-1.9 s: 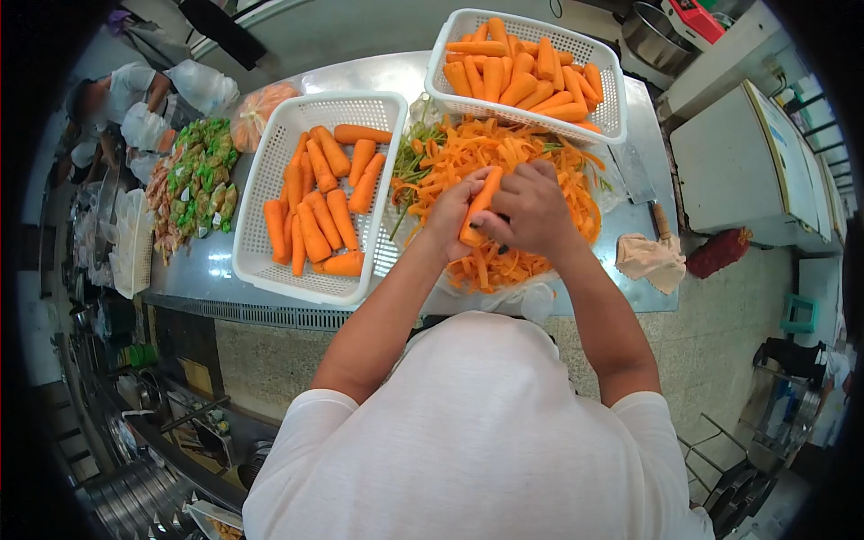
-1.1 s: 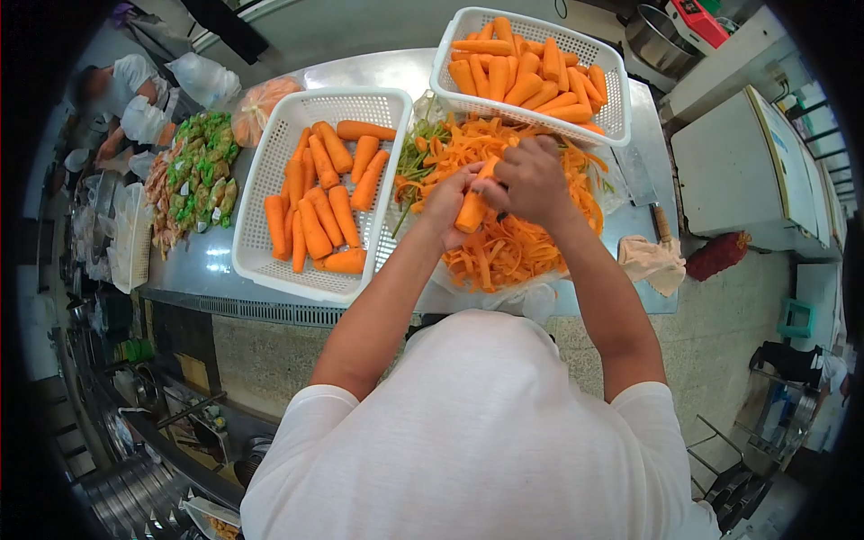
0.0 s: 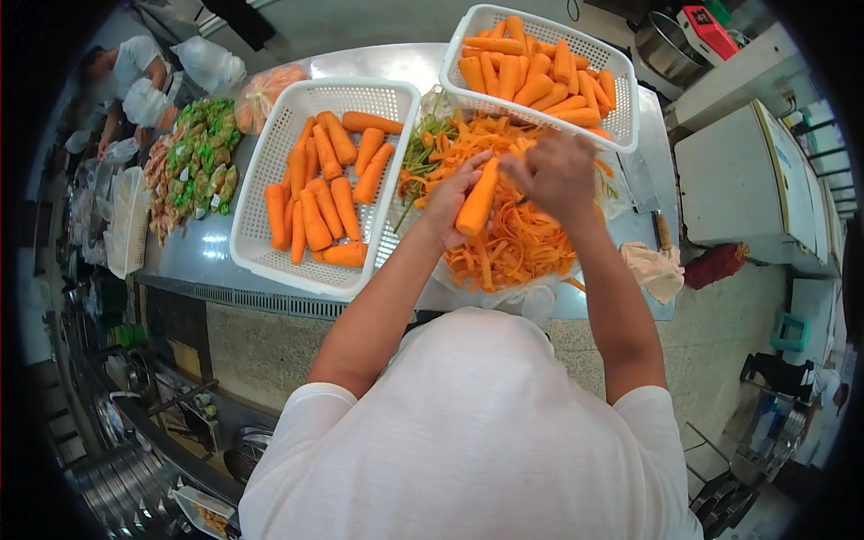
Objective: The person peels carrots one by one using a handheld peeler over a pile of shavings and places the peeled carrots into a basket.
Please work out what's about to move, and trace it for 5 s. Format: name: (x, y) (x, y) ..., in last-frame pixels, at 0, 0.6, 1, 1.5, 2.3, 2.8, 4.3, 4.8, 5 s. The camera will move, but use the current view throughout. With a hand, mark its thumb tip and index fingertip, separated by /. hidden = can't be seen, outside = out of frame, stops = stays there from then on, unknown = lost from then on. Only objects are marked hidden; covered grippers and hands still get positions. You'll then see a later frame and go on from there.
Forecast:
black handheld peeler: (521, 193) (491, 225) (502, 215) (495, 222) (527, 166) (535, 164) (528, 202) (510, 222) (561, 162)
tapered orange carrot: (478, 197) (475, 198) (473, 191) (473, 193) (472, 199) (468, 200) (463, 198) (470, 217) (471, 215)
left hand: (478, 170)/(494, 160) (478, 163)/(494, 154) (479, 158)/(496, 148) (481, 164)/(497, 154) (473, 172)/(494, 164) (473, 171)/(495, 168) (466, 170)/(489, 167) (483, 179)/(507, 179) (480, 181)/(508, 186)
right hand: (505, 159)/(537, 169) (472, 195)/(502, 190) (483, 184)/(512, 184) (470, 194)/(504, 194) (512, 145)/(539, 154) (521, 134)/(548, 145) (523, 168)/(543, 188) (487, 192)/(513, 192) (551, 131)/(572, 150)

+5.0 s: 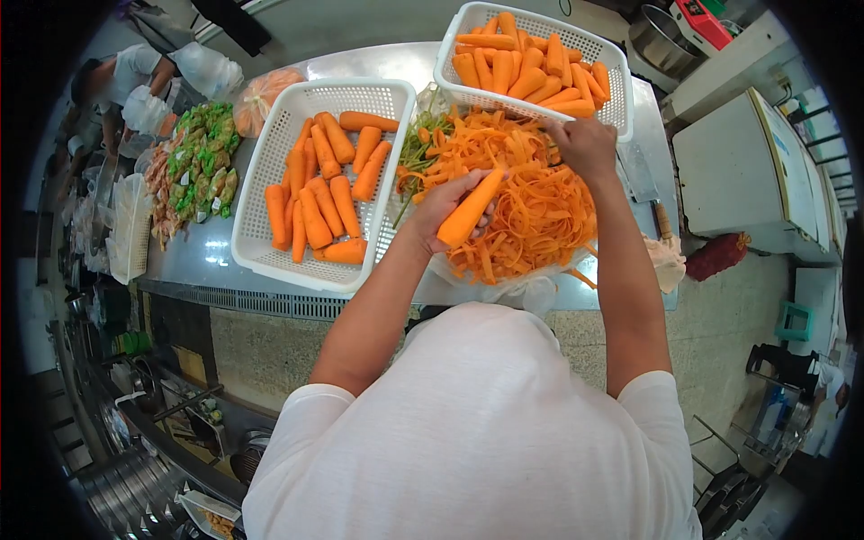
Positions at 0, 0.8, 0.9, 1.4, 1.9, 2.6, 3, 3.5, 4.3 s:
black handheld peeler: (556, 153) (561, 212) (568, 218) (564, 238) (549, 229) (526, 178) (521, 165) (514, 166) (532, 159)
tapered orange carrot: (470, 209) (539, 82) (544, 61) (575, 93) stops
long thick orange carrot: (371, 170) (371, 170) (371, 170) (372, 170) (387, 160) (490, 204) stops
left hand: (476, 172)/(504, 177) (510, 63)/(519, 65) (519, 64)/(511, 58) (377, 181)/(359, 178) (370, 144)/(399, 140) (487, 173)/(500, 185) (492, 179)/(497, 177) (491, 178)/(492, 177) (489, 166)/(495, 173)
right hand: (545, 121)/(567, 141) (567, 184)/(576, 216) (577, 187)/(579, 219) (575, 207)/(563, 237) (553, 194)/(556, 225) (521, 142)/(539, 166) (516, 136)/(531, 160) (512, 140)/(529, 164) (520, 132)/(542, 155)

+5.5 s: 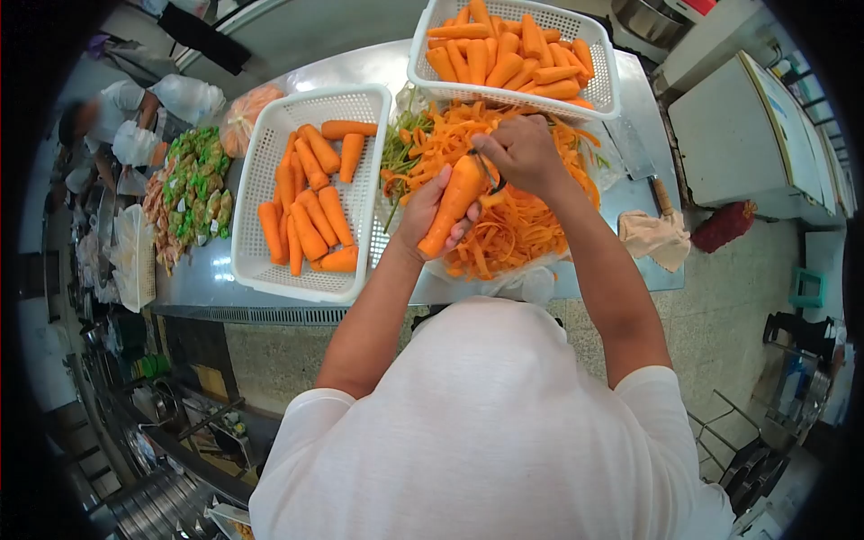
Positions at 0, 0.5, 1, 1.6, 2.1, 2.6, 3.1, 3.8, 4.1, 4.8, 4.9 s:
black handheld peeler: (489, 170) (541, 151) (530, 169) (499, 145) (486, 194) (498, 150) (485, 194) (510, 137) (493, 159) (468, 221) (485, 181)
long thick orange carrot: (452, 205) (470, 148) (438, 144) (462, 188) (461, 179) (463, 180) (460, 180) (458, 185) (454, 190) (456, 183) (453, 196)
left hand: (444, 167)/(477, 184) (457, 117)/(481, 118) (417, 121)/(450, 121) (453, 160)/(476, 170) (448, 149)/(467, 152) (456, 153)/(479, 151) (451, 148)/(473, 149) (454, 153)/(476, 147) (455, 152)/(477, 156) (454, 145)/(473, 140) (456, 156)/(478, 152)
right hand: (479, 137)/(504, 154) (537, 123)/(553, 153) (528, 139)/(543, 170) (482, 121)/(510, 128) (459, 154)/(488, 156) (475, 128)/(506, 132) (459, 156)/(489, 154) (492, 112)/(522, 124) (464, 135)/(496, 140) (438, 181)/(473, 175) (453, 156)/(485, 156)

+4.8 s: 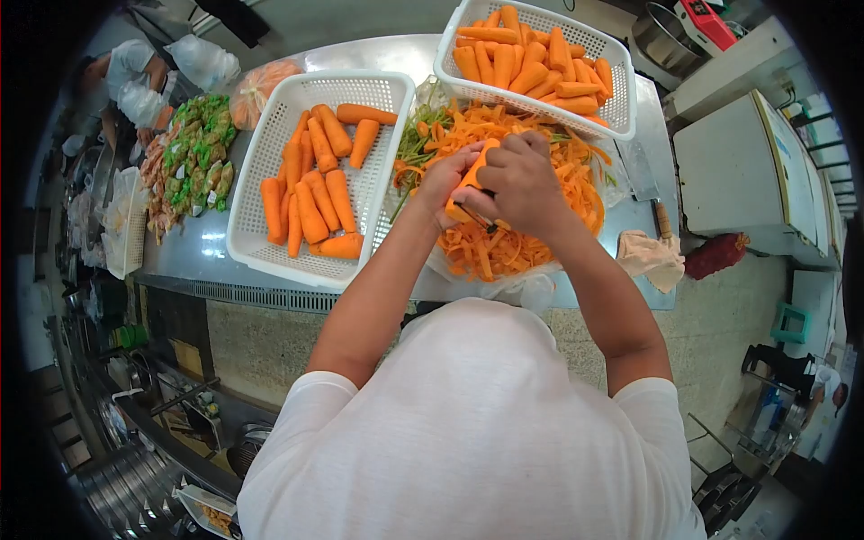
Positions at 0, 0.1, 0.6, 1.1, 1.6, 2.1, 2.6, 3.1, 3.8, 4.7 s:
black handheld peeler: (486, 220) (506, 184) (528, 153) (539, 150) (525, 168) (542, 159) (559, 179) (572, 210) (566, 276) (552, 195)
long thick orange carrot: (470, 182) (465, 195) (467, 191) (474, 194) (468, 186) (458, 192) (513, 92) (528, 90) stops
stout orange carrot: (311, 215) (311, 215) (311, 215) (311, 215) (311, 215) (311, 215) (311, 215) (311, 215) (311, 215) (294, 158)
left hand: (477, 144)/(495, 142) (479, 155)/(500, 154) (477, 160)/(499, 157) (480, 159)/(505, 164) (473, 154)/(498, 159) (463, 156)/(490, 164) (507, 67)/(513, 68) (563, 203)/(572, 194) (471, 193)/(478, 169) (294, 166)/(280, 157)
right hand: (462, 176)/(496, 176) (478, 155)/(507, 160) (516, 124)/(539, 138) (528, 122)/(548, 137) (511, 136)/(534, 155) (535, 127)/(555, 150) (563, 151)/(571, 181) (576, 186)/(582, 207) (573, 286)/(574, 274) (540, 206)/(551, 206)

